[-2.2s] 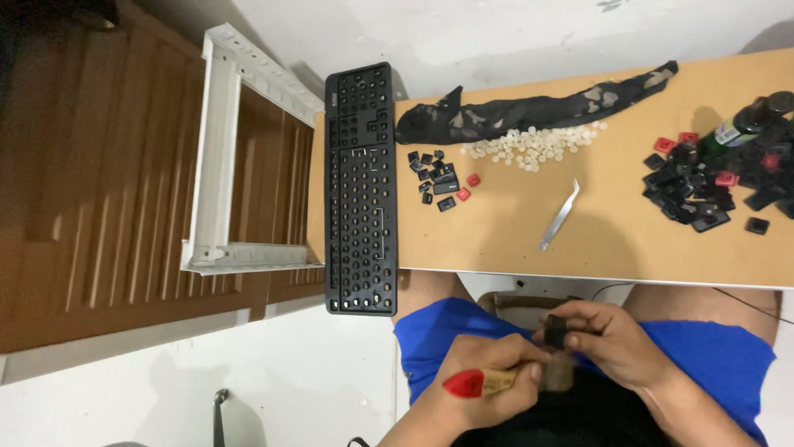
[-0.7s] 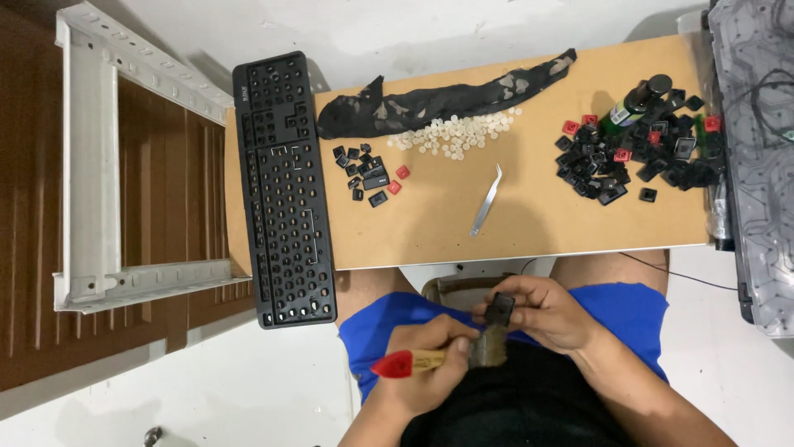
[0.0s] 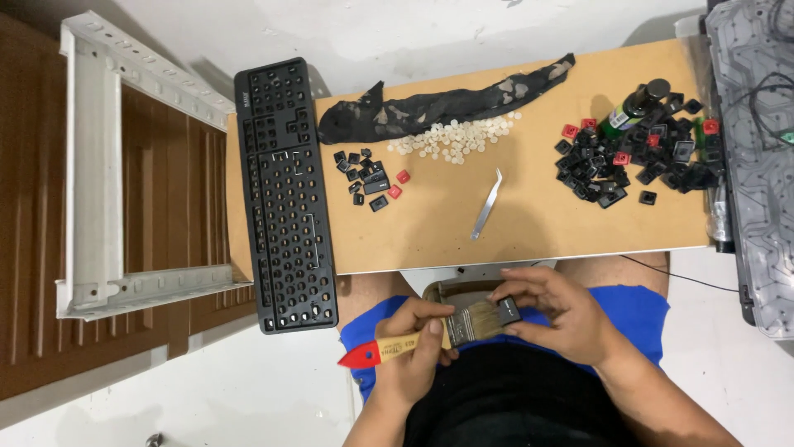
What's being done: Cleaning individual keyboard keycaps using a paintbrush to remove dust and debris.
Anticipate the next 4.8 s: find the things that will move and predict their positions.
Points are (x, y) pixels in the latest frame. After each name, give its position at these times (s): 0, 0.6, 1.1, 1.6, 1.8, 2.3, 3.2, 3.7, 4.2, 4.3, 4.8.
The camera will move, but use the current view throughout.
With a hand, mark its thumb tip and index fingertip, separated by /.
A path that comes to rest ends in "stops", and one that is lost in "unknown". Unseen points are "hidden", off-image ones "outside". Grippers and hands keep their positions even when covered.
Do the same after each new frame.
paintbrush with red-tipped wooden handle: (419, 339) (434, 345) (441, 343) (453, 359) (442, 349) (440, 353) (412, 326) (423, 316) stops
left hand: (439, 321)/(451, 314) (460, 328)/(470, 320) (466, 330)/(476, 327) (481, 349)/(488, 356) (469, 333)/(477, 327) (458, 341)/(469, 323) (423, 314)/(432, 309) (437, 305)/(444, 304) (432, 309)/(436, 308) (431, 309)/(437, 308) (436, 307)/(443, 307)
right hand: (509, 332)/(506, 274) (509, 327)/(498, 301) (516, 328)/(497, 300) (516, 326)/(493, 299) (504, 323)/(492, 294) (500, 310)/(475, 289) (366, 184)/(353, 159) (685, 154)/(690, 125) (625, 159)/(634, 82) (630, 158)/(636, 82) (676, 177)/(728, 49)

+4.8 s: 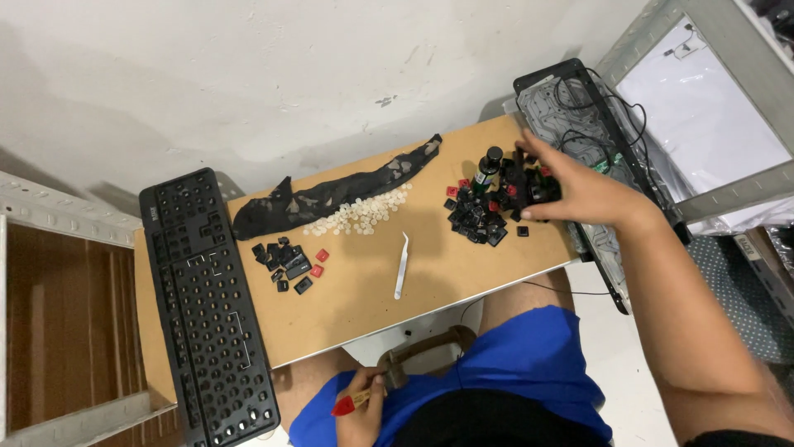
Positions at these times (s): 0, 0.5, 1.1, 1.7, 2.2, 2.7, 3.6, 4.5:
paintbrush with red-tipped wooden handle: (366, 395) (420, 373) (407, 390) (410, 410) (436, 419) (433, 435) (400, 411) (428, 414)
long black spacebar keycap: (521, 183) (447, 328) (444, 349) (467, 362) (466, 347) (474, 340) (470, 355) (461, 352)
left hand: (378, 376)/(386, 374) (442, 357)/(442, 335) (440, 377)/(444, 371) (427, 397)/(423, 380) (456, 412)/(448, 377) (454, 422)/(457, 400) (422, 405)/(417, 361) (449, 398)/(457, 377)
right hand: (525, 216)/(525, 126) (458, 374)/(452, 282) (458, 341)/(432, 321) (472, 352)/(456, 344) (477, 349)/(453, 332) (486, 339)/(465, 326) (479, 353)/(459, 336) (467, 355)/(444, 338)

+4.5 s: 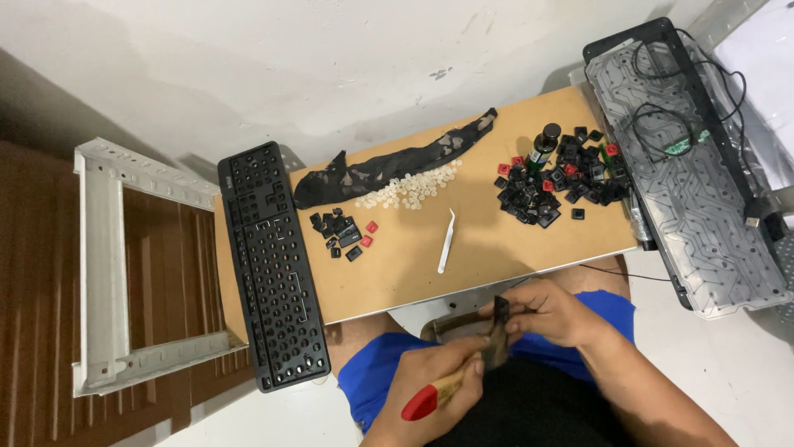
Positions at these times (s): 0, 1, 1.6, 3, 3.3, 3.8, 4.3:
paintbrush with red-tipped wooden handle: (459, 376) (464, 366) (457, 348) (491, 370) (501, 389) (489, 382) (437, 323)
long black spacebar keycap: (500, 325) (505, 315) (504, 316) (511, 292) (512, 296) (509, 302) (507, 314)
left hand: (480, 365)/(490, 347) (487, 351)/(497, 340) (477, 333)/(483, 308) (513, 352)/(517, 344) (527, 386)/(530, 357) (518, 379)/(521, 352) (453, 298)/(453, 283)
right hand: (506, 329)/(484, 310) (513, 313)/(493, 300) (508, 310)/(491, 293) (513, 257)/(496, 281) (504, 264)/(492, 290) (504, 269)/(487, 298) (502, 275)/(473, 356)

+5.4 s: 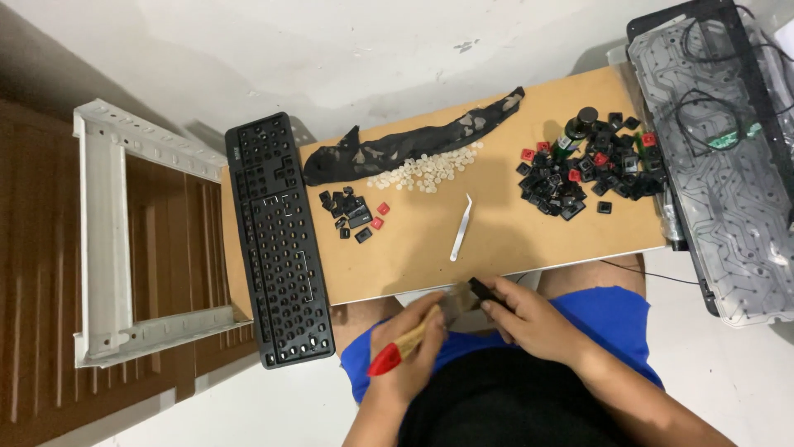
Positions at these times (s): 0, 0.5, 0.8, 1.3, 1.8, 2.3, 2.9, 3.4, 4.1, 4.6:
paintbrush with red-tipped wooden handle: (419, 333) (418, 322) (405, 316) (453, 339) (458, 347) (455, 341) (469, 341) (431, 328) (318, 233) (365, 326)
long black spacebar keycap: (491, 297) (484, 296) (500, 295) (498, 280) (512, 276) (502, 290) (511, 282) (479, 293) (382, 252) (326, 228)
left hand: (439, 316)/(443, 297) (437, 304)/(436, 282) (426, 301)/(425, 277) (472, 315)/(479, 302) (476, 330)/(491, 327) (471, 317)/(475, 294) (490, 326)/(494, 310) (452, 321)/(458, 312) (325, 238)/(313, 227) (376, 306)/(381, 294)
right hand: (485, 303)/(465, 282) (481, 303)/(460, 290) (497, 289)/(470, 275) (504, 270)/(476, 263) (522, 260)/(493, 259) (510, 280)/(479, 276) (518, 269)/(491, 266) (487, 299)/(461, 285) (506, 291)/(487, 276) (570, 218)/(593, 195)

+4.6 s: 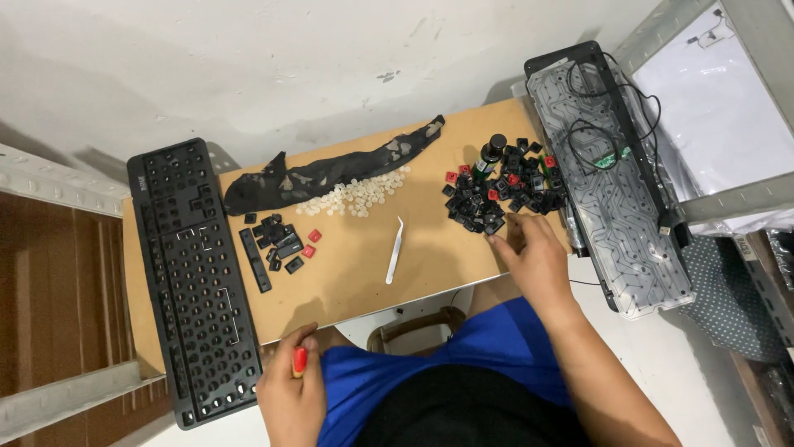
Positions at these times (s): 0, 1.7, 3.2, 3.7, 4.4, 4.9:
paintbrush with red-tipped wooden handle: (299, 368) (363, 347) (376, 379) (353, 359) (328, 355) (308, 355)
oblong black keycap: hidden hidden (436, 307) (426, 317) (443, 283) (455, 307)
left hand: (310, 344)/(316, 330) (380, 328)/(393, 314) (398, 357)/(401, 335) (372, 338)/(380, 338) (334, 332)/(349, 336) (314, 333)/(330, 335)
right hand: (492, 239)/(509, 217) (446, 311)/(420, 304) (449, 305)/(424, 298) (442, 322)/(418, 304) (459, 287)/(437, 278) (465, 316)/(444, 297)

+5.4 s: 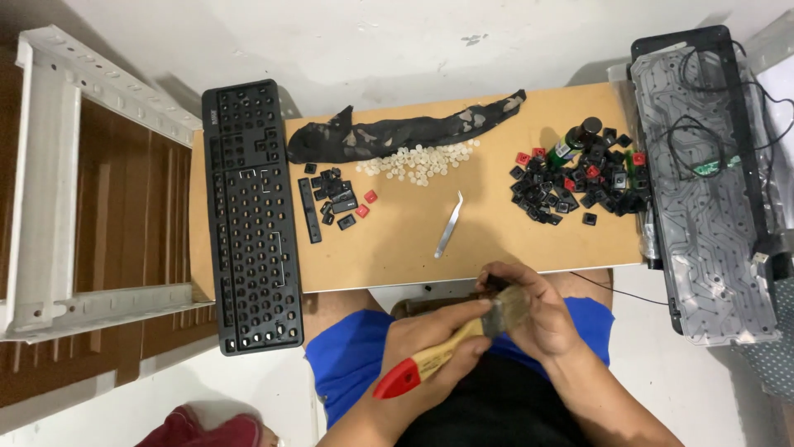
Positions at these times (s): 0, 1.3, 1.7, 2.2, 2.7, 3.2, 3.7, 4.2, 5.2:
paintbrush with red-tipped wooden handle: (457, 341) (408, 325) (406, 319) (416, 318) (439, 338) (433, 340) (433, 339) (425, 338) (417, 337)
oblong black keycap: (496, 284) (485, 295) (485, 274) (482, 285) (496, 291) (490, 307) (480, 305) (475, 302) (479, 309)
left hand: (482, 336)/(482, 302) (425, 309)/(434, 294) (417, 305)/(425, 290) (433, 299)/(440, 286) (458, 327)/(467, 307) (457, 326)/(468, 310) (455, 327)/(466, 317) (445, 321)/(456, 313) (442, 326)/(455, 319)
right hand: (531, 300)/(495, 273) (473, 310)/(470, 284) (492, 286)/(477, 257) (492, 294)/(478, 268) (498, 300)/(490, 276) (493, 308)/(485, 292) (486, 308)/(479, 295) (485, 308)/(473, 292) (477, 314)/(475, 299)

